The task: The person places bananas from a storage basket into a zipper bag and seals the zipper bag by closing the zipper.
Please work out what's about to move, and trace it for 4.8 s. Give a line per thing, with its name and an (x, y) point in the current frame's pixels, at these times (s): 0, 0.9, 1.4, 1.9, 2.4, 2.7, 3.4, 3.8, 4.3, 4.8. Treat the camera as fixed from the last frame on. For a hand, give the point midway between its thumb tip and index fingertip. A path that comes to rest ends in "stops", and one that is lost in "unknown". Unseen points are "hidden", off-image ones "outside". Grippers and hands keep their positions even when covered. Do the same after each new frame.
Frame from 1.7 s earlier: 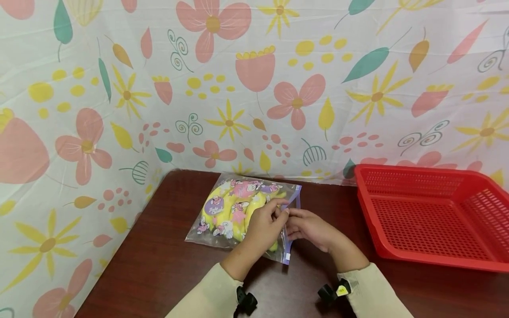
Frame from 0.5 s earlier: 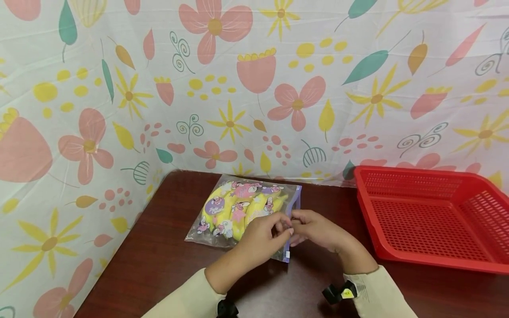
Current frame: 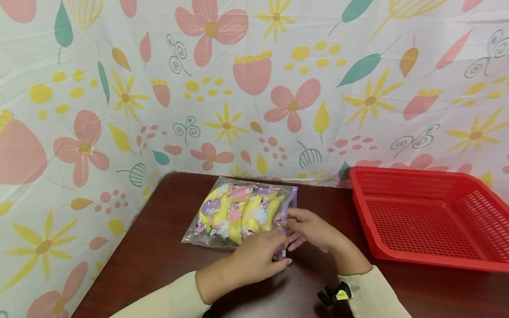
clear zipper bag with bananas: (240, 213) (241, 213) (240, 213) (241, 212) (240, 210) (240, 210) (238, 210) (241, 211) (258, 211) (266, 206)
left hand: (296, 254) (287, 252) (285, 253) (283, 248) (277, 244) (270, 244) (251, 244) (242, 235) (236, 218) (231, 203)
right hand: (287, 222) (286, 215) (287, 215) (288, 215) (300, 206) (305, 205) (302, 203) (302, 202) (313, 197) (325, 186)

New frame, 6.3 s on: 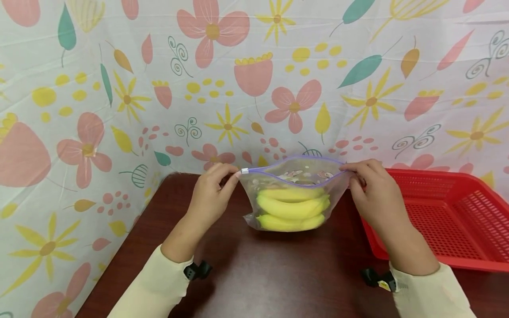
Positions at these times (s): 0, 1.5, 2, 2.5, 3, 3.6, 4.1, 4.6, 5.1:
clear zipper bag with bananas: (293, 196) (301, 193) (310, 192) stops
left hand: (249, 175) (269, 162) stops
right hand: (357, 172) (312, 172) (273, 169) (269, 165) stops

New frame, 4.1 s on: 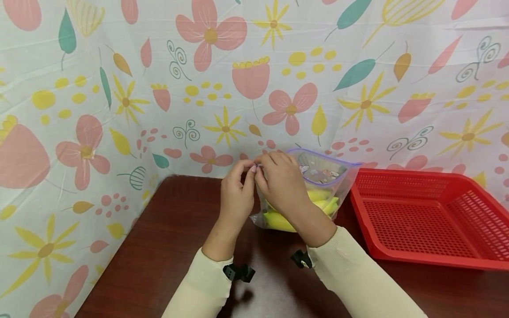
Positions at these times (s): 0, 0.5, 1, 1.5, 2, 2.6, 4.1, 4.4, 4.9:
right hand: (265, 166) (266, 166) (268, 166) (271, 165) (272, 165) (275, 166) (280, 165) stops

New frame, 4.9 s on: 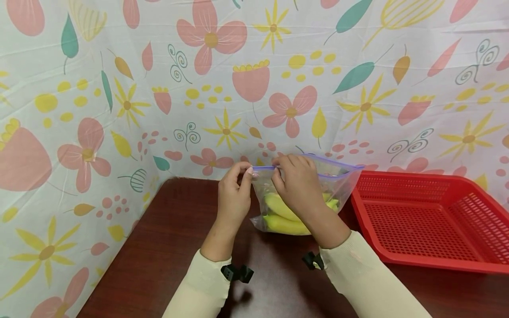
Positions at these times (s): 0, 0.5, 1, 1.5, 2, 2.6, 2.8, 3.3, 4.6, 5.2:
right hand: (283, 167) (286, 167) (289, 168) (293, 169) (295, 169) (299, 169) (300, 169) (304, 168) (313, 168) (318, 168)

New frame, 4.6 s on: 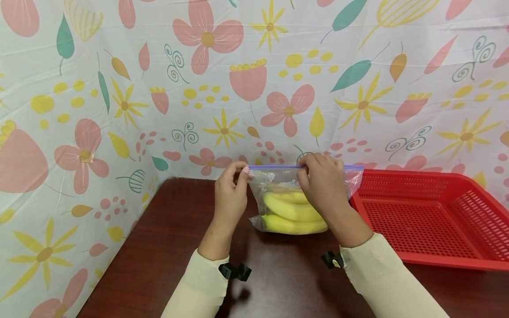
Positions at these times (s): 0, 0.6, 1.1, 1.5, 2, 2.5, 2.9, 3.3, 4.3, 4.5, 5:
right hand: (311, 167) (316, 167) (318, 166) (319, 166) (322, 166) (323, 166) (327, 167) (332, 167) (344, 166) (347, 166) (350, 166)

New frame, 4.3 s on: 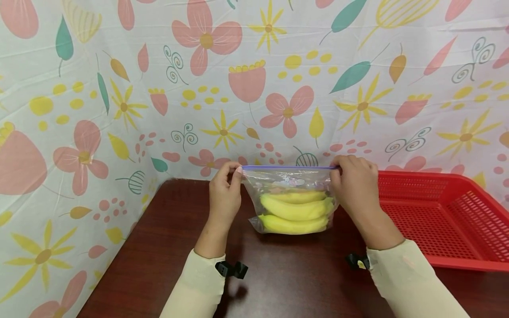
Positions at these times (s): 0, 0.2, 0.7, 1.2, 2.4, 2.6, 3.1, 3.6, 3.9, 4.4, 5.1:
clear zipper bag with bananas: (294, 200) (294, 200) (295, 199) (297, 200) (294, 211) (294, 215) (292, 217) (293, 220) (296, 221) (294, 224) (289, 219)
left hand: (250, 168) (250, 168) (252, 169) (258, 170) (277, 190) (282, 197) (277, 186) (276, 188) (281, 197) (292, 206) (283, 206)
right hand: (344, 167) (346, 167) (349, 168) (343, 169) (327, 170) (325, 170) (320, 170) (319, 170) (320, 169) (320, 170) (326, 174)

